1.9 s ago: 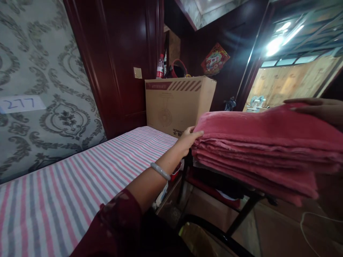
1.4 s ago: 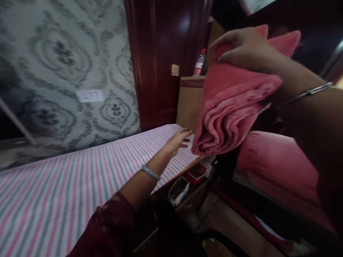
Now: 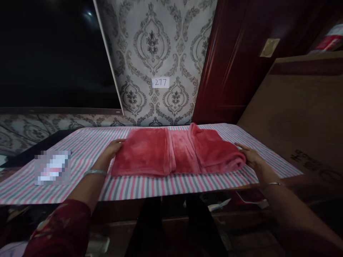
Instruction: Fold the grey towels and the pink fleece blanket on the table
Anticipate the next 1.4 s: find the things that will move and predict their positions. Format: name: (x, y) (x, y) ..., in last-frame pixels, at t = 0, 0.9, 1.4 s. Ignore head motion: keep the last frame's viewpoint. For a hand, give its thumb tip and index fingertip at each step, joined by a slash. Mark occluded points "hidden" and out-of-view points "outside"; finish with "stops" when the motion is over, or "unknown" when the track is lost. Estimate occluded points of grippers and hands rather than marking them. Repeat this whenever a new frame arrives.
pink fleece blanket: (178, 151) (184, 152) (185, 152)
right hand: (234, 145)/(233, 145) (244, 137)/(241, 137) (221, 165)/(217, 154)

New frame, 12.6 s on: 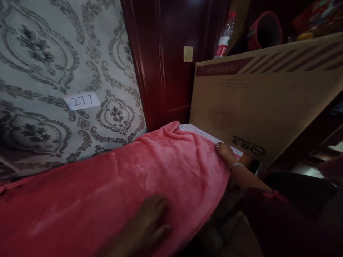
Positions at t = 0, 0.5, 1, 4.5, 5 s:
pink fleece blanket: (118, 193) (119, 192) (128, 190) (121, 205) (117, 225)
left hand: (166, 227)/(168, 204) (176, 211)/(175, 214) (159, 184)/(161, 183) (176, 244)/(176, 235) outside/(145, 251)

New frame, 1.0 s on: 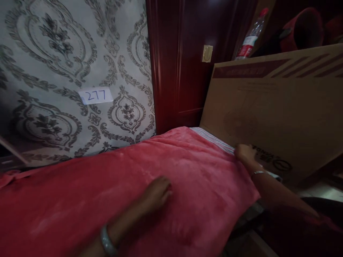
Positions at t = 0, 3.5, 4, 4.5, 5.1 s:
pink fleece blanket: (134, 193) (128, 211) (124, 235) (129, 227) (133, 234)
left hand: (169, 191)/(171, 190) outside/(188, 255) outside outside outside

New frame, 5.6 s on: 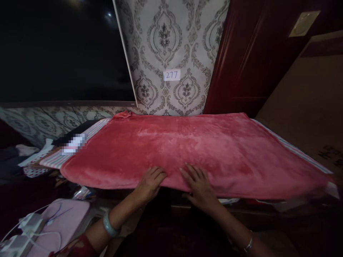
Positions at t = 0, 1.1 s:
left hand: (158, 181)/(168, 176) (142, 175)/(146, 176)
right hand: (189, 184)/(182, 168) (213, 191)/(207, 187)

